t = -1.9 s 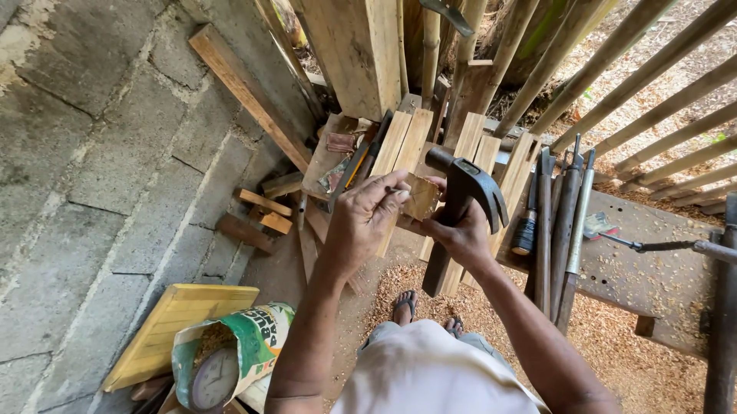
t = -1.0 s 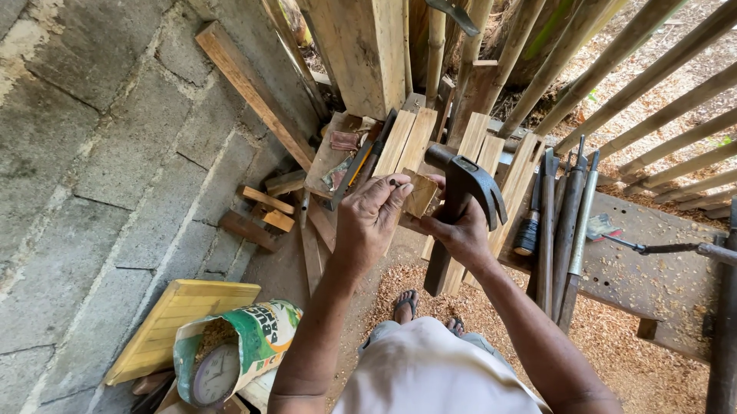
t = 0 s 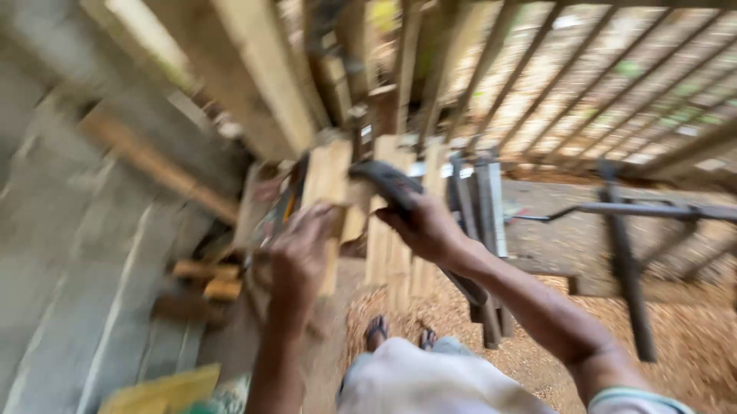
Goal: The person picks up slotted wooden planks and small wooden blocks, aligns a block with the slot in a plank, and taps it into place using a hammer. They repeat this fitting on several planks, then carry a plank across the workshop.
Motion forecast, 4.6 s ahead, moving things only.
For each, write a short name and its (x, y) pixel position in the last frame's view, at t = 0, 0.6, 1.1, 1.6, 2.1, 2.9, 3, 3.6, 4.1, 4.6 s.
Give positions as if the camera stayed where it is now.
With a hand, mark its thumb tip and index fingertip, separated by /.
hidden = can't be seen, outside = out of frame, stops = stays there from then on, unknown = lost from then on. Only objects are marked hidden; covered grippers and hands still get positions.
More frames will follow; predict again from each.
claw hammer: (403, 201) (359, 173) (340, 224) (382, 243) (370, 264) (387, 270) (397, 268) (418, 302) (382, 257) (366, 252)
slotted wooden plank: (351, 219) (349, 221) (350, 238) (351, 257) (332, 262) (341, 212) (345, 207) (332, 208) stops
slotted wooden plank: (337, 184) (337, 184) (337, 184) (337, 184) (337, 184) (337, 184) (337, 184) (314, 264) (349, 253) (335, 243)
left hand: (336, 226)/(335, 219) (327, 218)/(324, 208) (321, 228)/(319, 213) (349, 233)/(340, 227) (358, 278)/(349, 269) (326, 334)/(329, 327) (335, 308)/(341, 310) (310, 322)/(277, 314) (304, 293)/(290, 258) (307, 264)/(305, 243)
right hand: (378, 214)/(369, 177) (383, 209)/(372, 191) (376, 236)/(324, 211) (362, 261)/(356, 210) (353, 273)/(354, 239) (372, 281)/(352, 283) (381, 272)/(362, 274) (414, 315)/(408, 289) (363, 253)/(356, 232) (348, 249)/(342, 226)

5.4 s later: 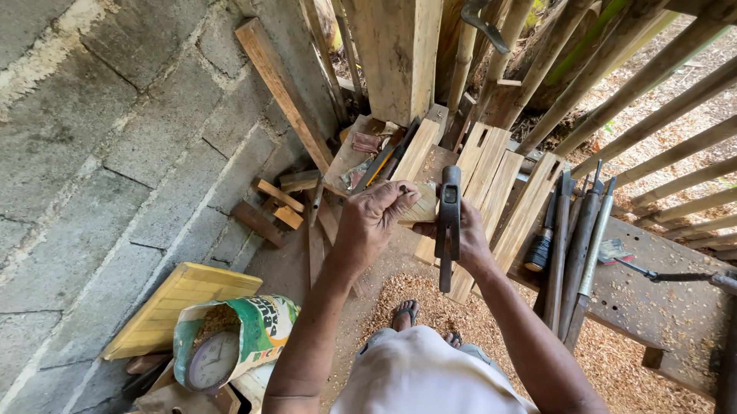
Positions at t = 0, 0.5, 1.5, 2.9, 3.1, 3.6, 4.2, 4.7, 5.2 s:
claw hammer: (449, 221) (448, 221) (452, 220) (493, 173) (439, 219) (419, 222) (411, 254) (442, 246) (415, 239)
slotted wooden plank: (421, 204) (418, 203) (422, 200) (417, 188) (425, 193) (437, 146) (400, 116) (390, 137) (390, 137)
light wooden plank: (415, 153) (415, 153) (415, 153) (415, 153) (415, 153) (415, 153) (415, 153) (381, 145) (374, 107)
small metal nail: (403, 189) (400, 188) (418, 182) hidden hidden hidden hidden hidden hidden
left hand: (415, 198)/(417, 189) (414, 196)/(414, 188) (425, 194)/(421, 184) (411, 191)/(406, 183) (411, 195)/(409, 191) (399, 239)/(396, 226) (338, 268)/(347, 270) (370, 249)/(369, 251) (381, 254)/(378, 209)
right hand: (423, 226)/(434, 193) (427, 220)/(433, 191) (428, 223)/(435, 197) (455, 198)/(445, 157) (430, 202)/(418, 182) (401, 243)/(398, 198) (402, 256)/(384, 247) (430, 245)/(410, 240) (393, 249)/(398, 215)

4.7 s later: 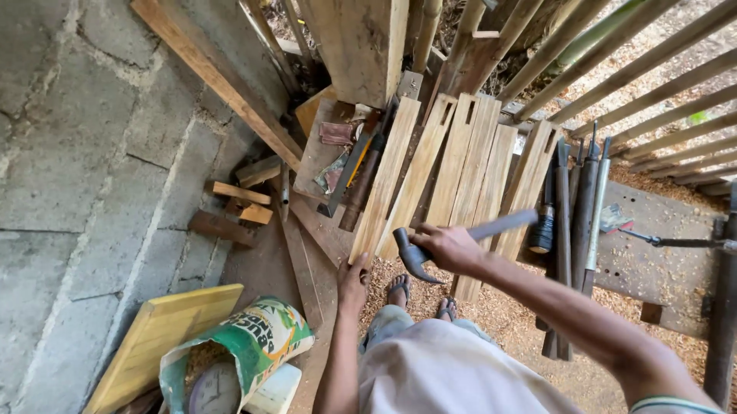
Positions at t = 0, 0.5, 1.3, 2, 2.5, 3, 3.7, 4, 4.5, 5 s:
claw hammer: (443, 244) (428, 266) (454, 194) (429, 190) (427, 192) (427, 192) (650, 22) (494, 47) (471, 157) (408, 215)
light wooden plank: (385, 182) (463, 284) (495, 220) (463, 226) (448, 232) (444, 232) (422, 229) (413, 236) (434, 234) (485, 273)
left hand: (362, 256)/(360, 255) (397, 303)/(392, 263) (422, 183)/(430, 160) (418, 171)/(415, 160) (407, 171)/(406, 161) (407, 174)/(407, 162) (405, 166)/(407, 153) (402, 170)/(405, 157) (405, 186)/(400, 172) (377, 213)/(368, 216)
right hand: (431, 245)/(407, 243) (403, 280)/(403, 241) (411, 204)/(415, 173) (397, 207)/(401, 168) (396, 209)/(401, 169) (398, 205)/(401, 169) (568, 92)/(569, 60) (471, 112)/(479, 100) (454, 150)/(449, 125) (377, 242)/(388, 200)

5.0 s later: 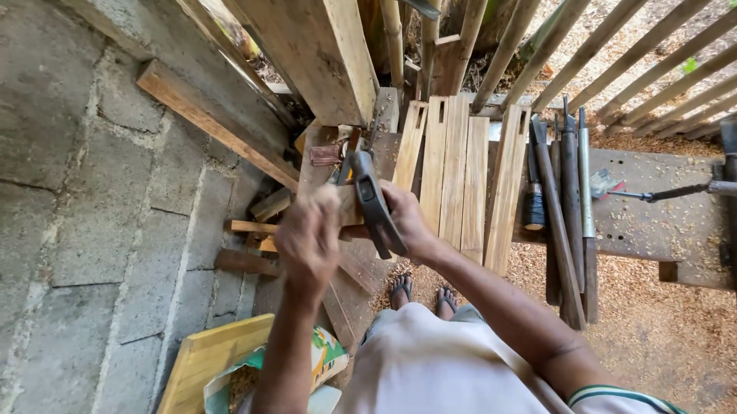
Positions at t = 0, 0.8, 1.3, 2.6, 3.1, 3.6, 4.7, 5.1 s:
claw hammer: (374, 205) (427, 174) (416, 151) (414, 227) (395, 230) (388, 220) (592, 224) (651, 256)
light wooden plank: (346, 207) (387, 168) (395, 153) (393, 191) (390, 188) (390, 184) (391, 181) (387, 172)
left hand: (334, 205)/(330, 209) (361, 238)/(365, 238) (395, 194)/(367, 163) (376, 250)/(389, 250) (377, 246)/(390, 242) (369, 225)/(379, 228) (375, 252)/(375, 244) (371, 247)/(378, 242)
right hand: (351, 233)/(354, 195) (383, 190)/(404, 138) (382, 165)/(395, 116) (409, 244)/(387, 223) (383, 253)/(363, 241) (380, 242)/(364, 243) (582, 236)/(591, 232) (653, 242)/(674, 237)

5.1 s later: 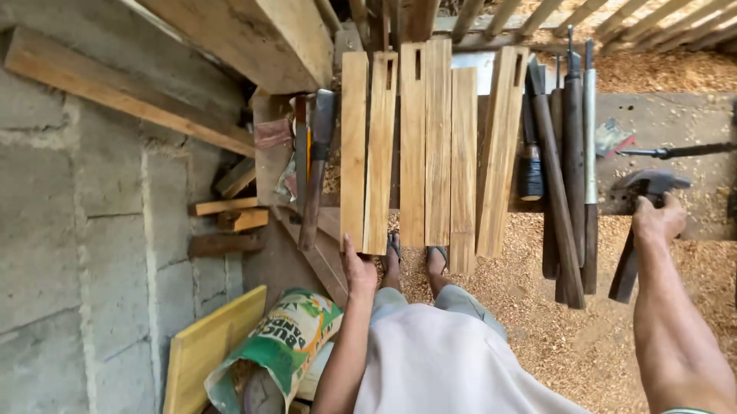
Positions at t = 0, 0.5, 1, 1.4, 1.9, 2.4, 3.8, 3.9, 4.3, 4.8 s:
claw hammer: (643, 219) (624, 209) stops
slotted wooden plank: (412, 145) (412, 145) (412, 145) (412, 145) (412, 145) (412, 145) (410, 133) (408, 132) (383, 203) (377, 160)
slotted wooden plank: (380, 153) (380, 153) (380, 153) (362, 157) (334, 199) (328, 159) (329, 142) stops
light wooden plank: (352, 152) (363, 153) (345, 153) (338, 161) (312, 200) (320, 167) (366, 143) stops
grained wooden plank: (438, 143) (438, 143) (438, 143) (438, 143) (438, 143) (438, 143) (435, 125) (434, 124) (410, 204) (348, 149)
left hand: (345, 240)/(353, 231) (342, 250)/(357, 235) (333, 259)/(346, 252) (346, 246)/(352, 248) (321, 285)/(317, 275) (335, 279)/(308, 239) (421, 224)/(428, 224) (416, 223)/(418, 218) (375, 303)/(370, 292) (272, 324)/(260, 303)
right hand: (644, 200)/(666, 193) (588, 218)/(607, 205) (394, 206)/(362, 195) (368, 210)/(330, 213) (329, 244)/(289, 264) (305, 133)/(355, 73) (435, 234)/(424, 211) (436, 229)/(423, 211) (405, 261)/(355, 249) (362, 206)/(388, 121)

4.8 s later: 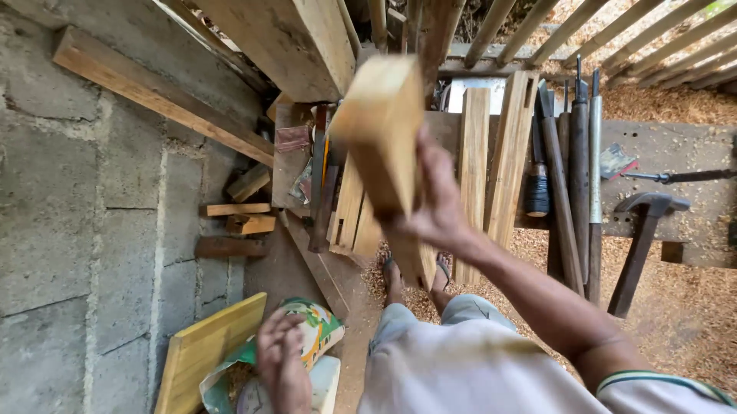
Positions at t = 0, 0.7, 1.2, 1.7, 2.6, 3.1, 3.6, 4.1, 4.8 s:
slotted wooden plank: (397, 173) (440, 152) (440, 150) (428, 170) (474, 186) (475, 186) (475, 187) (472, 188) (469, 200)
grained wooden plank: (374, 161) (414, 270) stops
small metal nail: hidden hidden hidden hidden (498, 182) (498, 162) (495, 163) (498, 161) (486, 139)
left hand: (286, 332)/(275, 310) (371, 295)/(366, 284) (371, 289)/(370, 274) (381, 314)/(382, 308) (512, 200)/(506, 174) (515, 185)/(505, 160) (510, 185)/(502, 158) (513, 181)/(504, 157) (492, 160)/(491, 140)
right hand: (383, 217)/(414, 135) (419, 142)/(439, 123) (440, 222)/(418, 203) (428, 231)/(397, 222) (453, 201)/(471, 143) (452, 204)/(476, 140) (450, 207)/(476, 141) (450, 208)/(474, 145) (590, 244)/(622, 240)

